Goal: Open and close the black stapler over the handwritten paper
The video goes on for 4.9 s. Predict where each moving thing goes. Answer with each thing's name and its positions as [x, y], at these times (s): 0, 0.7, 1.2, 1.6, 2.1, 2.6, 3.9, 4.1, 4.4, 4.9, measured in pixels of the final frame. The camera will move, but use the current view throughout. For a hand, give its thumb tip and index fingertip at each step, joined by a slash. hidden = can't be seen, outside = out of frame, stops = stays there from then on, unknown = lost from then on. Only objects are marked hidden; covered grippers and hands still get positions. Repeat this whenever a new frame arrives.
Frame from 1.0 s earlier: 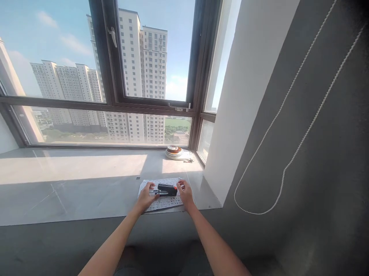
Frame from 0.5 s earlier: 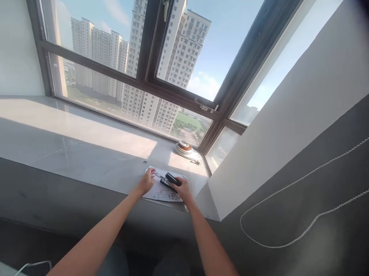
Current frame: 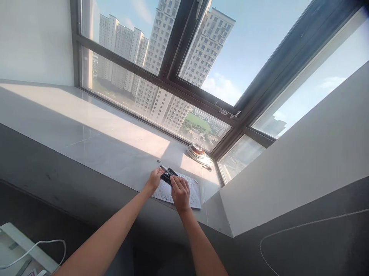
black stapler with orange button: [169, 176] [182, 181] stops
small strip of staples: [158, 161] [158, 161] [158, 161] [158, 161] [158, 161] [158, 161] [158, 161] [159, 162] [162, 163] [169, 165]
small strip of staples: hidden [162, 170] hidden hidden hidden hidden [208, 184] stops
left hand: [165, 171]/[164, 172] [165, 169]/[165, 169] [175, 182]/[175, 184] [177, 183]/[176, 185] [176, 175]/[173, 177] [176, 177]/[173, 180] [159, 161]/[162, 158] [158, 163]/[161, 162] [158, 163]/[161, 162] [169, 166]/[170, 168]
right hand: [174, 183]/[168, 176] [181, 182]/[184, 179] [173, 188]/[169, 184] [177, 185]/[172, 182] [195, 182]/[193, 182] [210, 187]/[206, 186] [188, 193]/[190, 190] stops

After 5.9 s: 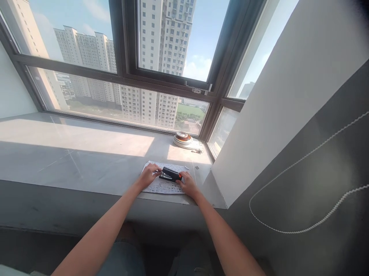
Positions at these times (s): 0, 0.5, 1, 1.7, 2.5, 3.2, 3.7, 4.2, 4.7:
black stapler with orange button: [171, 175] [170, 175] [171, 174] [173, 174] [199, 183] [186, 184] [188, 184] [193, 192] hidden
left hand: [161, 173]/[163, 172] [162, 173]/[162, 173] [157, 177]/[157, 167] [162, 178]/[164, 168] [168, 180]/[165, 171] stops
right hand: [178, 180]/[177, 178] [177, 181]/[177, 177] [177, 180]/[177, 176] [176, 181]/[176, 169] [204, 186]/[201, 179] [186, 176]/[183, 179] [182, 177]/[181, 179] [193, 182]/[192, 187] unknown

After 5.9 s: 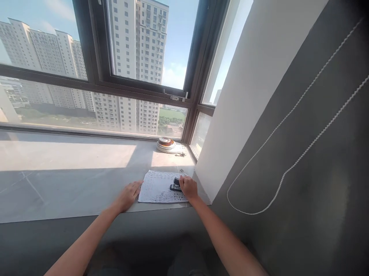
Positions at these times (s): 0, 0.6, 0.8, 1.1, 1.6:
black stapler with orange button: [178, 186] [177, 185] [177, 185] [161, 186] [120, 189]
handwritten paper sheets: [164, 188] [164, 188] [164, 188] [144, 186] [94, 194]
left hand: [140, 189]/[145, 184] [130, 192]/[136, 186] [122, 188]/[126, 182] [84, 190]/[88, 183] [68, 185]/[76, 181]
right hand: [180, 176]/[182, 187] [178, 178]/[176, 171] [179, 177]/[174, 172] [165, 176]/[158, 170] [126, 178]/[117, 173]

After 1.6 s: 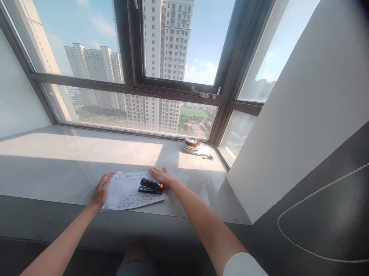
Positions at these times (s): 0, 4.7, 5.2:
black stapler with orange button: [151, 186] [197, 192] [197, 192]
handwritten paper sheets: [131, 191] [180, 190] [180, 190]
right hand: [156, 176]/[148, 170] [203, 184]/[199, 180] [203, 184]/[199, 179]

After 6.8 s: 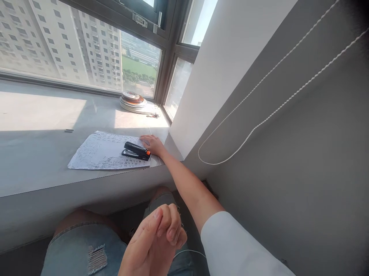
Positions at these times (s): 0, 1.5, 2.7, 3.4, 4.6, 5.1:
left hand: [161, 206]/[162, 239] [159, 209]/[151, 238] [169, 210]/[171, 203] [165, 207]/[170, 207] unknown

